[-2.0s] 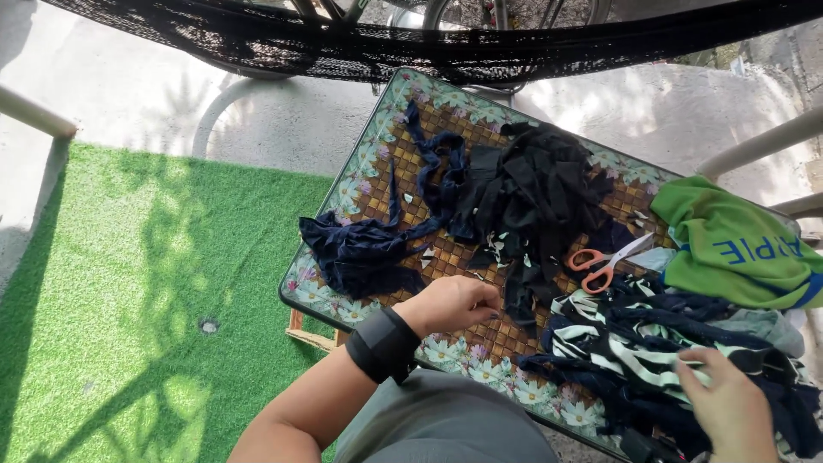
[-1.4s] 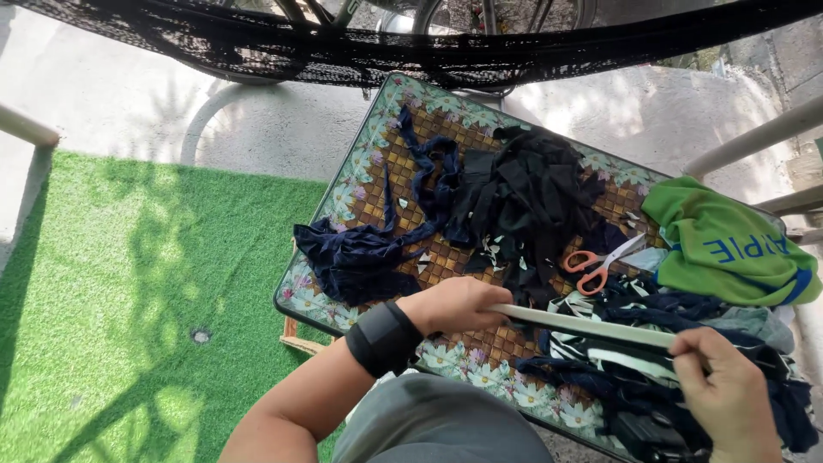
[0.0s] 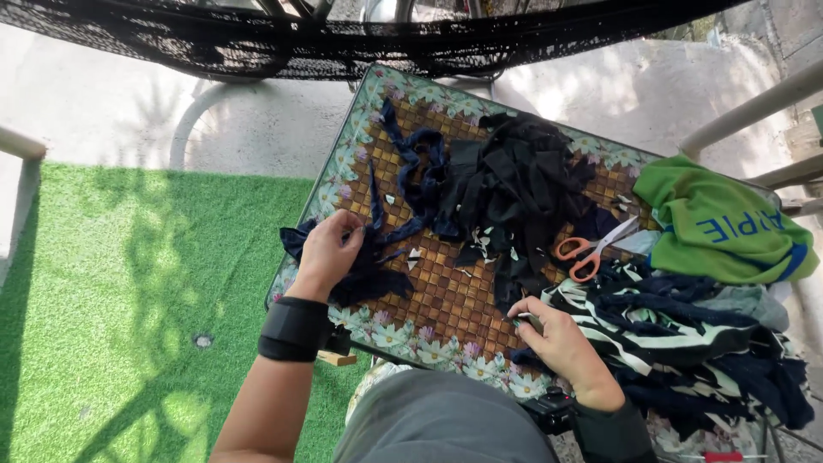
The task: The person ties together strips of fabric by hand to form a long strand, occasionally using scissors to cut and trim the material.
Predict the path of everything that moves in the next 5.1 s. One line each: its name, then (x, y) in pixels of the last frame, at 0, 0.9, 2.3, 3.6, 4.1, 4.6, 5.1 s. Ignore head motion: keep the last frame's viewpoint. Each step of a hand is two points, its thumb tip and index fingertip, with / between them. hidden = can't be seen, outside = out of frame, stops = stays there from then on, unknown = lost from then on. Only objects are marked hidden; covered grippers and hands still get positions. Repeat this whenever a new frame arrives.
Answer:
bundle of navy fabric: (356, 264) (347, 271) (375, 267) stops
navy and white striped fabric strand: (662, 341) (679, 347) (655, 328) (717, 368) (774, 400) (771, 394) (762, 392)
long navy fabric strip: (360, 238) (307, 239) (371, 218) (554, 168) (585, 316) (574, 294) (572, 265)
left hand: (360, 230)/(355, 225) (269, 196)/(266, 195) (368, 172)/(359, 172) (541, 160)/(561, 146) (587, 311)/(603, 304) (575, 279)/(573, 273) (574, 269)/(582, 238)
right hand: (518, 325)/(513, 315) (508, 298)/(504, 288) (524, 347)/(527, 334) (550, 319)/(547, 308) (609, 287)/(606, 282) (587, 293)/(584, 288) (595, 268)/(591, 259)

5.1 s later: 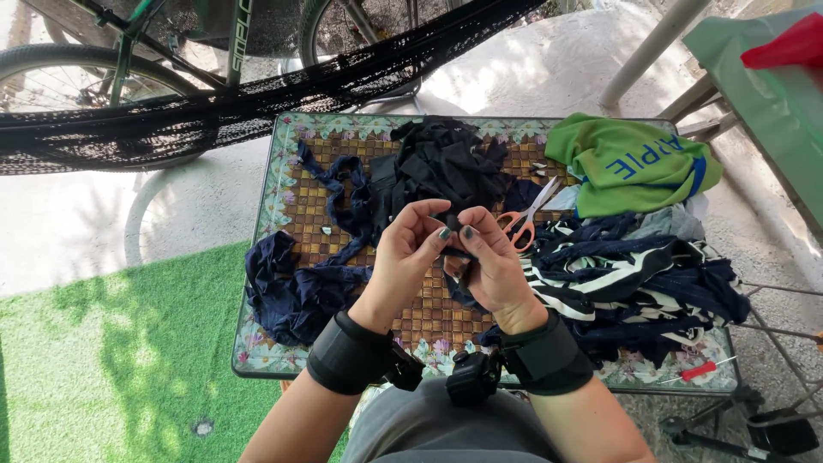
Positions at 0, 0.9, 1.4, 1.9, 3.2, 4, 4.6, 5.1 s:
navy and white striped fabric strand: (624, 286) (634, 286) (642, 289) (638, 289) (637, 294) (640, 294) (641, 291) (647, 295)
long navy fabric strip: (450, 231) (440, 237) (437, 243) (441, 247) (426, 264) (433, 267) (435, 263) (441, 268)
left hand: (448, 233)/(449, 205) (425, 221)/(429, 223) (427, 220)/(430, 221) (433, 240)/(433, 235) (414, 245)/(416, 247) (427, 270)/(425, 264) (426, 272)/(424, 266) (433, 269)/(438, 259)
right hand: (472, 228)/(468, 221) (455, 242)/(457, 226) (442, 265)/(449, 248) (449, 253)/(450, 248) (440, 284)/(439, 281) (448, 277)/(446, 256) (453, 266)/(453, 248) (449, 271)/(450, 261)

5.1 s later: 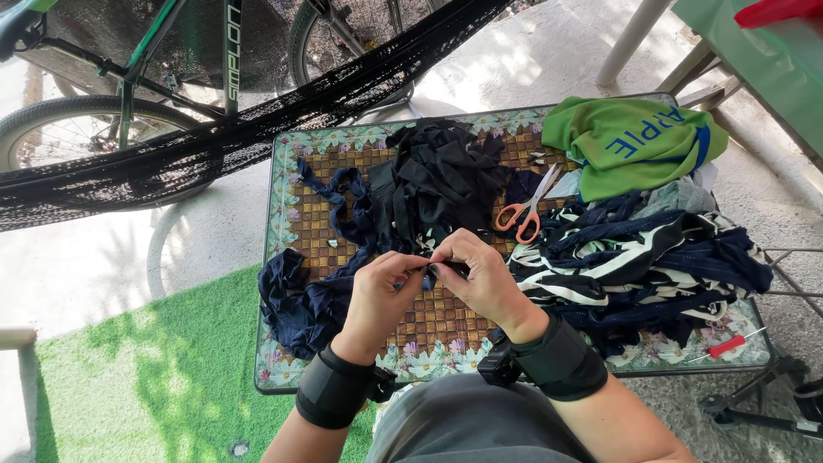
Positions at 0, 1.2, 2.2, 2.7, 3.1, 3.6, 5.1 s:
orange-handled scissors: (529, 207) (529, 207) (529, 207) (515, 208) (522, 207) (494, 261) (446, 275)
navy and white striped fabric strand: (633, 270) (628, 259) (618, 264) (614, 254) (607, 253) (613, 266) (618, 270)
long navy fabric strip: (428, 269) (419, 269) (409, 291) (391, 283) (395, 283) (402, 274) (409, 268)
left hand: (420, 272)/(424, 261) (414, 255)/(412, 254) (404, 287)/(409, 276) (387, 274)/(393, 269) (390, 284)/(395, 272) (399, 265)/(400, 256) (407, 261)/(407, 260)
right hand: (437, 271)/(436, 262) (443, 301)/(443, 296) (457, 283)/(460, 276) (501, 226)/(512, 244) (513, 224)/(518, 242) (487, 297)/(479, 278) (458, 304)/(454, 308)

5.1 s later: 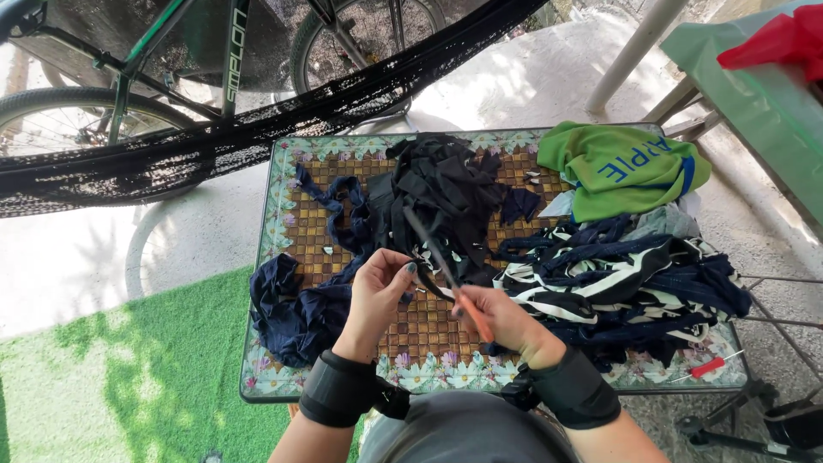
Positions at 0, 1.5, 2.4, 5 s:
orange-handled scissors: (453, 280) (456, 301) (436, 287) (488, 232)
long navy fabric strip: (411, 273) (402, 264) (400, 269) (466, 305)
left hand: (411, 266)/(411, 265) (400, 257)/(405, 259) (401, 264)/(403, 267) (274, 294)/(260, 265)
right hand: (458, 311)/(454, 315) (452, 337)/(455, 314) (439, 316)/(447, 320) (770, 214)/(774, 215)

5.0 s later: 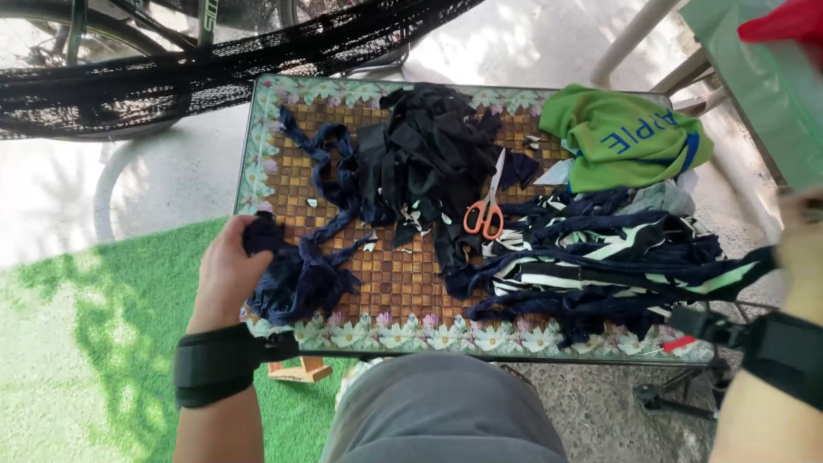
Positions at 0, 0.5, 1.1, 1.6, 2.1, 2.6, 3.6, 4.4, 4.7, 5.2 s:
bundle of navy fabric: (293, 273) (299, 280) (299, 280) (299, 280) (299, 280) (299, 280) (288, 241) (314, 140) stops
pile of black fabric strips: (427, 154) (427, 154) (427, 154) (427, 154) (427, 154) (427, 154) (427, 154) (427, 154) (435, 150) (443, 72)
navy and white striped fabric strand: (604, 264) (610, 259) (629, 265) (627, 268) (616, 283) (635, 265) (606, 252) (597, 246) (599, 255) (605, 255)
long navy fabric strip: (465, 277) (459, 276) (447, 239) (405, 251) (484, 249) (460, 249) stops
left hand: (267, 252)/(253, 220) (377, 267)/(372, 241) (405, 269)/(408, 266) (238, 230)/(254, 234) (165, 257)/(178, 266) (412, 283)/(414, 271) (325, 255)/(297, 203) (470, 141)/(435, 74) (462, 151)/(461, 120) outside
right hand: (785, 209)/(789, 210) (488, 271)/(487, 268) (489, 238)/(485, 241) (550, 291)/(554, 276) outside (480, 286)/(475, 241) (509, 261)/(521, 252) stops

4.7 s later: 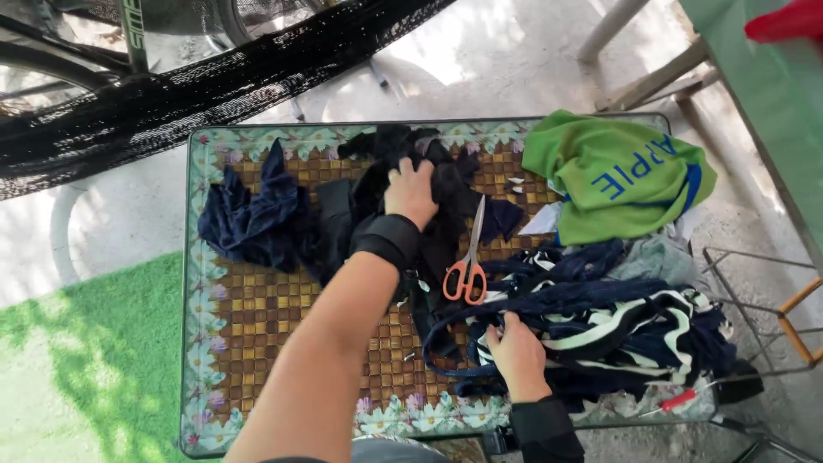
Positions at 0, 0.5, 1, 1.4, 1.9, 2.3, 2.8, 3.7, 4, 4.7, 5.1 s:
pile of black fabric strips: (401, 206) (380, 199) (351, 236) (371, 289) (395, 281) (377, 297) (364, 299) (391, 239) (404, 239) (409, 151) (424, 194)
navy and white striped fabric strand: (598, 328) (606, 334) (611, 334) (617, 343) (634, 397) (619, 433) (619, 433) (616, 339) (610, 334) (612, 329) (618, 326)
long navy fabric strip: (444, 328) (444, 328) (444, 328) (444, 328) (452, 304) (456, 299) stops
left hand: (432, 209)/(428, 172) (353, 108)/(340, 83) (205, 152)/(161, 148) (269, 254)/(235, 246) (255, 361)/(226, 344) outside outside (417, 250)/(425, 213) (367, 206)/(377, 171) (352, 31)/(336, 24) (446, 256)/(443, 179)
right hand: (491, 330)/(505, 324) (490, 327)/(506, 320) (495, 324)/(512, 317) (498, 329)/(513, 319) (487, 343)/(501, 328) (380, 371)/(376, 350) (554, 289)/(561, 284) (495, 368)/(506, 347) (493, 363)/(504, 344) stops

